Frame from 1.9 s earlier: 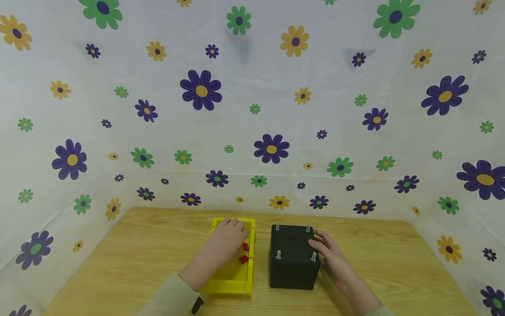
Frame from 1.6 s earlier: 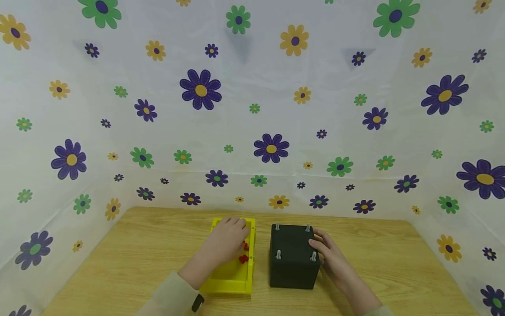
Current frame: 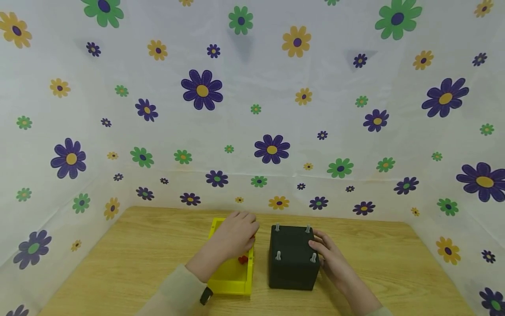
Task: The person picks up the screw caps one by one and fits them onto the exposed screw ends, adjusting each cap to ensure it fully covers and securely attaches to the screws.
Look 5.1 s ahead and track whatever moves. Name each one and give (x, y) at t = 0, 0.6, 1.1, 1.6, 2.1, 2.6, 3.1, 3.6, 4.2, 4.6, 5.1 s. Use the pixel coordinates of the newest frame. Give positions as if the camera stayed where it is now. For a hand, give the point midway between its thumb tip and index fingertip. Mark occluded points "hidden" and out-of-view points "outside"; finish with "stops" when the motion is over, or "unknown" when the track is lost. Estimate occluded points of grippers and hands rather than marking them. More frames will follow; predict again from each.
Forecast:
small red screw cap: hidden hidden (261, 228) (266, 226) (271, 226) (276, 225) (279, 223) stops
left hand: (247, 229) (251, 225) (255, 222) (260, 220) (265, 219) (270, 218) (273, 218) stops

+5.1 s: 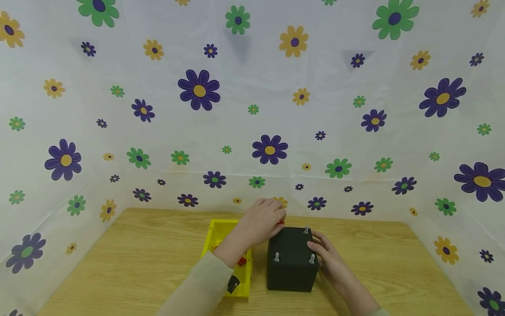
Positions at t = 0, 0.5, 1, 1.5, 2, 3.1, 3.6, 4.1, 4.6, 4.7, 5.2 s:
left hand: (274, 219) (272, 218) (270, 217) (268, 220) (268, 220) (266, 219) (265, 220) (262, 221) (254, 223) (253, 224) (247, 225)

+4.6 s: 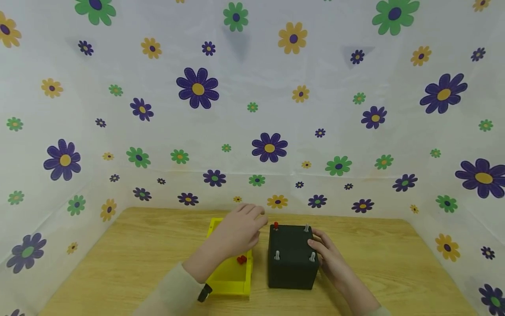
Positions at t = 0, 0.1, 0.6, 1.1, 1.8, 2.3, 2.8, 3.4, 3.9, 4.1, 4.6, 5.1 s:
left hand: (255, 222) (253, 223) (247, 223) (242, 226) (237, 229) (236, 232) (237, 233) (236, 235) (237, 237) (237, 239) stops

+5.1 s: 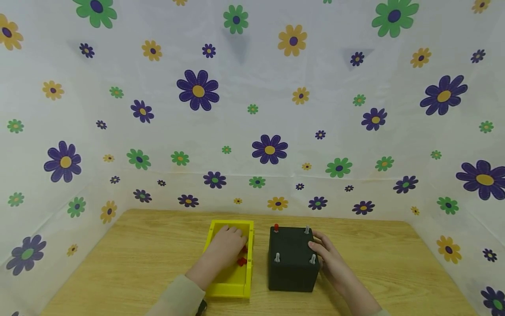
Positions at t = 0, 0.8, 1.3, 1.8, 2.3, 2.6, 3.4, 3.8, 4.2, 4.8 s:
small red screw cap: (244, 248) (243, 250) (243, 251) (242, 251) (240, 252) (240, 251) (236, 253) stops
left hand: (236, 244) (234, 243) (235, 244) (235, 244) (233, 243) (233, 242) (230, 247) stops

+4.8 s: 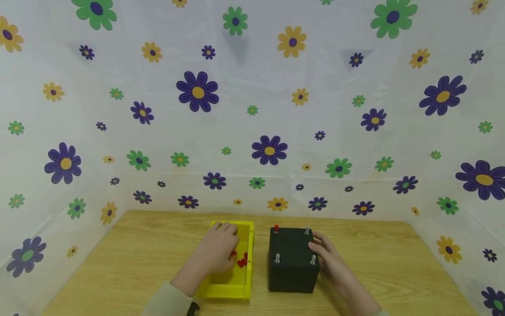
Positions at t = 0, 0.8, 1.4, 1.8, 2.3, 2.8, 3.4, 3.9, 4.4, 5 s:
small red screw cap: (234, 253) (236, 249) (239, 246) (242, 246) (247, 247) (250, 246) (257, 245) (261, 245) (266, 247) (273, 249)
left hand: (227, 246) (228, 244) (233, 240) (237, 239) (240, 240) (241, 240) (248, 238) (252, 240) (258, 242) (264, 243)

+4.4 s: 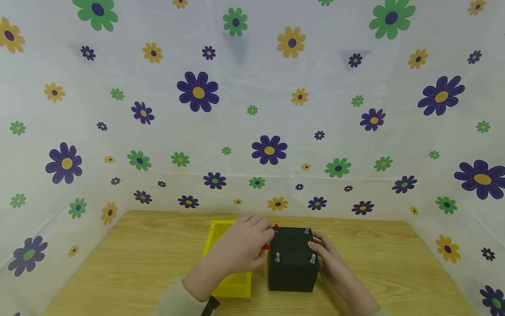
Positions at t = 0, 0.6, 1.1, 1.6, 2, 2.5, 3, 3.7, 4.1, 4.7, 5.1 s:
small red screw cap: (266, 247) (273, 248) (280, 250) (283, 253) (282, 254) (284, 253) (282, 253) (278, 253) stops
left hand: (258, 241) (264, 242) (271, 243) (273, 245) (273, 246) (274, 246) (272, 246) (270, 248) stops

